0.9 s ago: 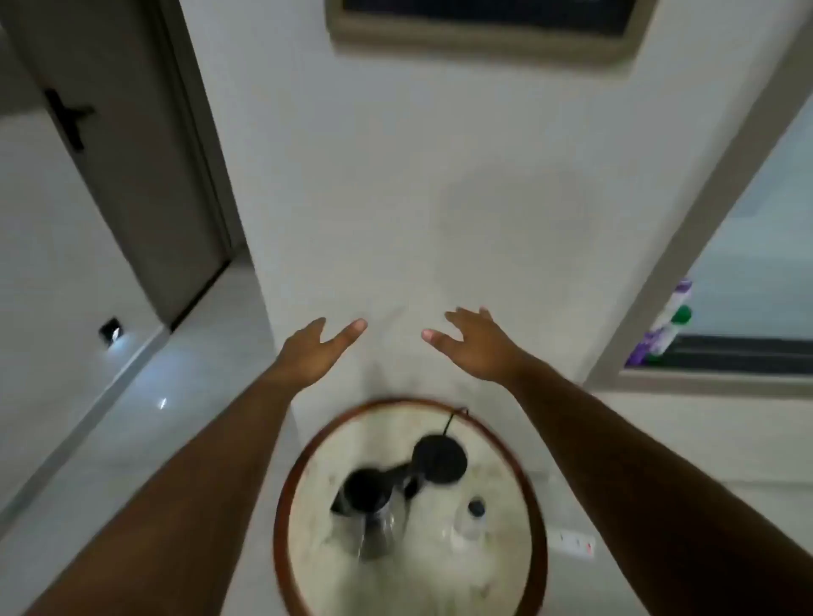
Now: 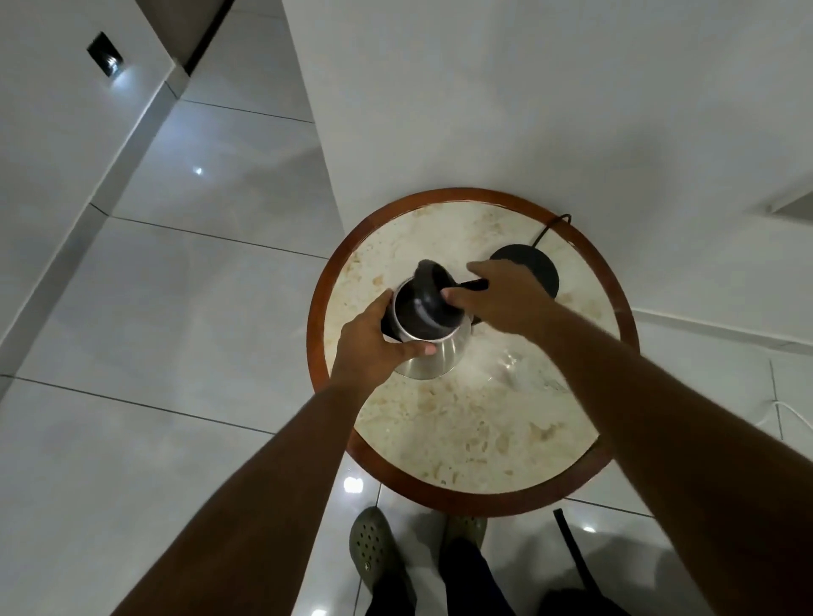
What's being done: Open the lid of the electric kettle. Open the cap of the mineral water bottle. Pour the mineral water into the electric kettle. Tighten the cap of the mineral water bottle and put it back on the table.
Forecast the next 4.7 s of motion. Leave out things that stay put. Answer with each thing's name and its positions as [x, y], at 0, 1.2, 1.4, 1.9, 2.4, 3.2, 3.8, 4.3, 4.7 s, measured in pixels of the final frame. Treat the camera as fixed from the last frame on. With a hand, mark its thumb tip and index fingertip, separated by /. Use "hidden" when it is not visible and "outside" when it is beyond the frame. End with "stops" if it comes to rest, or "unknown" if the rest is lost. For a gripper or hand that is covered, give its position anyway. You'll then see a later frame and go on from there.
clear water bottle: hidden [587, 377] [569, 372] [574, 377] [476, 361] [471, 351] [474, 356] [476, 368] [558, 396]
dark bottle cap with blue logo: hidden [632, 361] [634, 361] [614, 350] [365, 318] [374, 333] [379, 336] [437, 335] [562, 372]
left hand: [439, 344]/[408, 291] [601, 365]/[581, 345] [620, 368]/[580, 337] [600, 352]/[564, 337] [377, 313]/[354, 307] [395, 328]/[376, 312] [401, 331]/[381, 315] [454, 337]/[437, 312] [574, 384]/[571, 347]
right hand: [446, 293]/[462, 286] [554, 358]/[546, 354] [561, 356]/[547, 360] [531, 365]/[551, 354] [458, 395]/[482, 360] [460, 383]/[490, 338] [455, 389]/[493, 340] [447, 400]/[476, 355] [518, 403]/[540, 361]

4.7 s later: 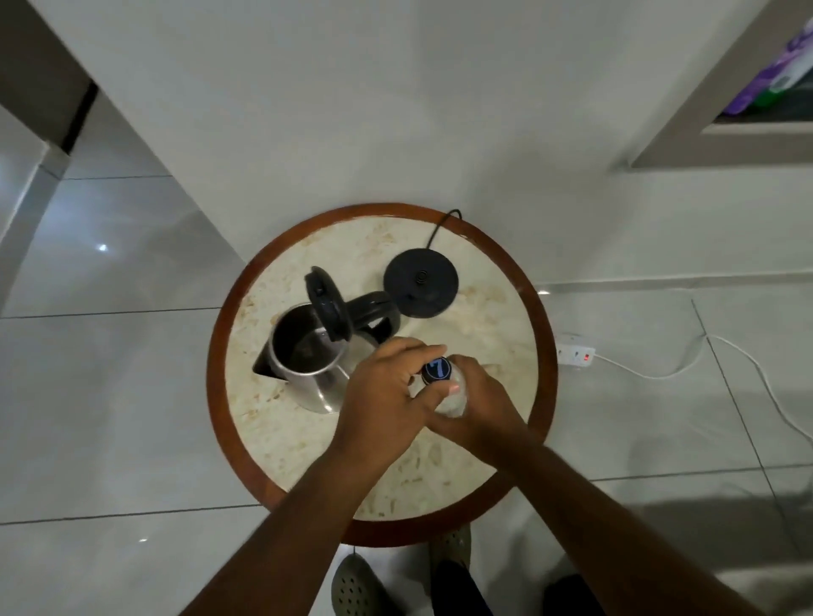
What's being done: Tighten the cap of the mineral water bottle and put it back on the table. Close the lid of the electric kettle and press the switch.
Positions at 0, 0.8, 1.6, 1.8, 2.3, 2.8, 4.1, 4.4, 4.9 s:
steel electric kettle with black lid: [318, 354] [318, 354] [318, 354] [318, 354] [318, 354] [327, 354] [433, 253] [428, 254] [431, 261]
clear water bottle: [450, 395] [466, 386] [476, 390] stops
dark bottle cap with blue logo: [436, 371] hidden [489, 378] [496, 371] [500, 377] stops
left hand: [451, 380]/[443, 342] [501, 390]/[482, 356] [507, 401]/[487, 357] [506, 401]/[486, 359] [421, 422]/[390, 408] [334, 379]/[290, 319] [439, 261]/[413, 195] [434, 254]/[406, 192] [433, 244]/[403, 192]
right hand: [414, 413]/[432, 363] [488, 373]/[474, 360] [489, 408]/[478, 353] [481, 372]/[497, 355] [407, 276]/[427, 261] [302, 333]/[347, 282] [480, 244]/[489, 232] [475, 240]/[501, 213] [469, 227]/[486, 199]

